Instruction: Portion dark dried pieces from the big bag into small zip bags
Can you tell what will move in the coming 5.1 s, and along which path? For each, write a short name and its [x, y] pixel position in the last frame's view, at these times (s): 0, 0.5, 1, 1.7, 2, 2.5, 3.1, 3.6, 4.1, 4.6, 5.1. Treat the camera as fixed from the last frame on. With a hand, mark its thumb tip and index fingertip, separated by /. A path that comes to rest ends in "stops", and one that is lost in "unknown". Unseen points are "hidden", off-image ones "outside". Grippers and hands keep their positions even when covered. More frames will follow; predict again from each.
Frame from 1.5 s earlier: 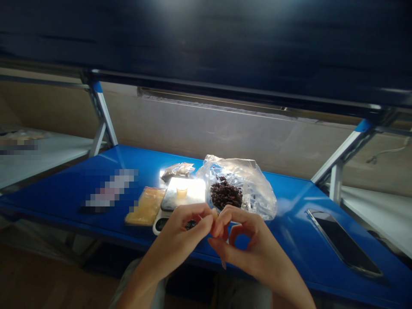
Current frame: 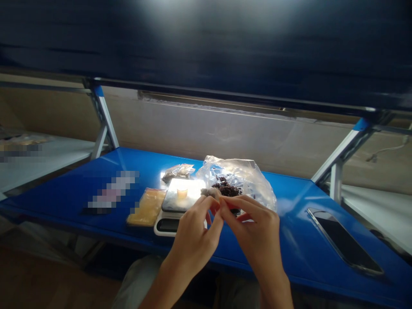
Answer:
small clear zip bag: [212, 197] [218, 203] [217, 197] [215, 199] [221, 203] [225, 212] [230, 190] [244, 181] [230, 188] stops
left hand: [222, 207]/[224, 216] [216, 200]/[215, 219] [217, 200]/[219, 213] [215, 203]/[220, 211] [219, 212]/[218, 225] [211, 213]/[212, 229] [226, 190]/[227, 197] [233, 179]/[235, 170] [228, 181]/[227, 180] [226, 183]/[224, 181] [224, 181]/[223, 184]
right hand: [221, 204]/[214, 202] [214, 212]/[205, 208] [219, 204]/[214, 199] [219, 205]/[216, 200] [234, 199]/[236, 197] [234, 203]/[236, 201] [240, 185]/[231, 183] [255, 184]/[254, 181] [240, 186]/[237, 183] stops

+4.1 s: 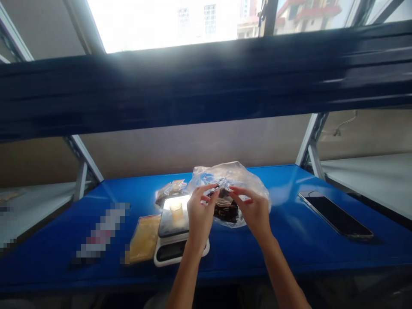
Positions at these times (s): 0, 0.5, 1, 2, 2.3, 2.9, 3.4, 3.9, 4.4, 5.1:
small clear zip bag: [223, 195] [223, 196] [223, 196] [224, 192] [228, 193] [222, 194] [224, 199] [226, 195] [225, 194] [231, 197]
left hand: [218, 189]/[218, 187] [217, 191]/[216, 189] [215, 190]/[215, 193] [216, 188]/[215, 188] [227, 192]/[223, 191] [215, 187]/[216, 187] [217, 189]/[219, 188] [218, 189]/[221, 189] [216, 189]/[220, 189] [221, 190]/[227, 191]

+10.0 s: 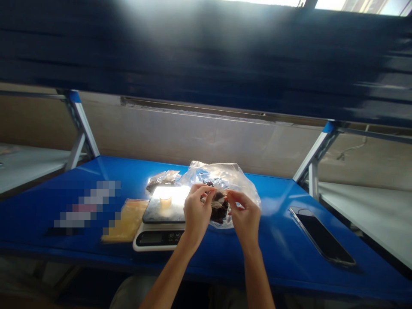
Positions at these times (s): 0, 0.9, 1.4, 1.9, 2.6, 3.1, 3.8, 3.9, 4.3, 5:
small clear zip bag: [219, 199] [218, 195] [219, 196] [223, 198] [220, 195] [219, 192] [219, 193] [218, 191] [214, 185] [212, 187]
left hand: [213, 189]/[216, 190] [214, 186]/[214, 186] [213, 190]/[216, 192] [216, 192]/[220, 194] [212, 189]/[214, 190] [210, 189]/[210, 187] [212, 189]/[216, 188] [211, 187]/[215, 187] [205, 186]/[205, 182] [215, 191]/[206, 177]
right hand: [229, 193]/[226, 192] [224, 192]/[227, 187] [227, 192]/[227, 195] [229, 193]/[228, 193] [229, 192]/[227, 190] [230, 191]/[227, 188] [227, 193]/[225, 192] [228, 193]/[224, 192] [228, 193]/[229, 190] [220, 195]/[215, 192]

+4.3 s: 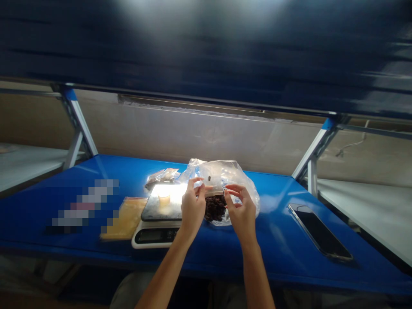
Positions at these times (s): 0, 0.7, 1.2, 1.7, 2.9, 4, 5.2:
small clear zip bag: [213, 182] [211, 185] [215, 185] [215, 185] [212, 183] [179, 165] [211, 210]
left hand: [204, 184]/[204, 180] [214, 189]/[205, 174] [213, 183]/[214, 179] [212, 181]/[217, 179] [210, 180]/[215, 179] [177, 172]/[183, 165] [194, 195]/[200, 199]
right hand: [226, 190]/[228, 187] [219, 193]/[214, 189] [217, 194]/[212, 189] [219, 194]/[217, 184] [215, 198]/[207, 189] [223, 195]/[222, 191] [212, 206]/[212, 206]

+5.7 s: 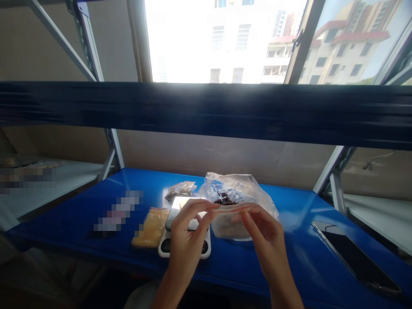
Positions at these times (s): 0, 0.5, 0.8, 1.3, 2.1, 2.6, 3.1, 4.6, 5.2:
small clear zip bag: [230, 221] [222, 221] [211, 234] [215, 231] [202, 232] [197, 233] [201, 235] [199, 227] [195, 224]
left hand: [213, 209]/[218, 209] [207, 211]/[210, 214] [198, 208]/[203, 214] [202, 210]/[207, 213] [194, 213]/[200, 217] [191, 219]/[197, 222] [195, 222]/[200, 227] [199, 220]/[200, 223] [187, 216]/[196, 217]
right hand: [241, 211]/[234, 217] [236, 209]/[229, 213] [235, 208]/[230, 217] [226, 209]/[221, 214] [213, 212]/[213, 220] [204, 223]/[204, 226] [205, 226]/[204, 231] [205, 219]/[206, 223] [202, 218]/[202, 223]

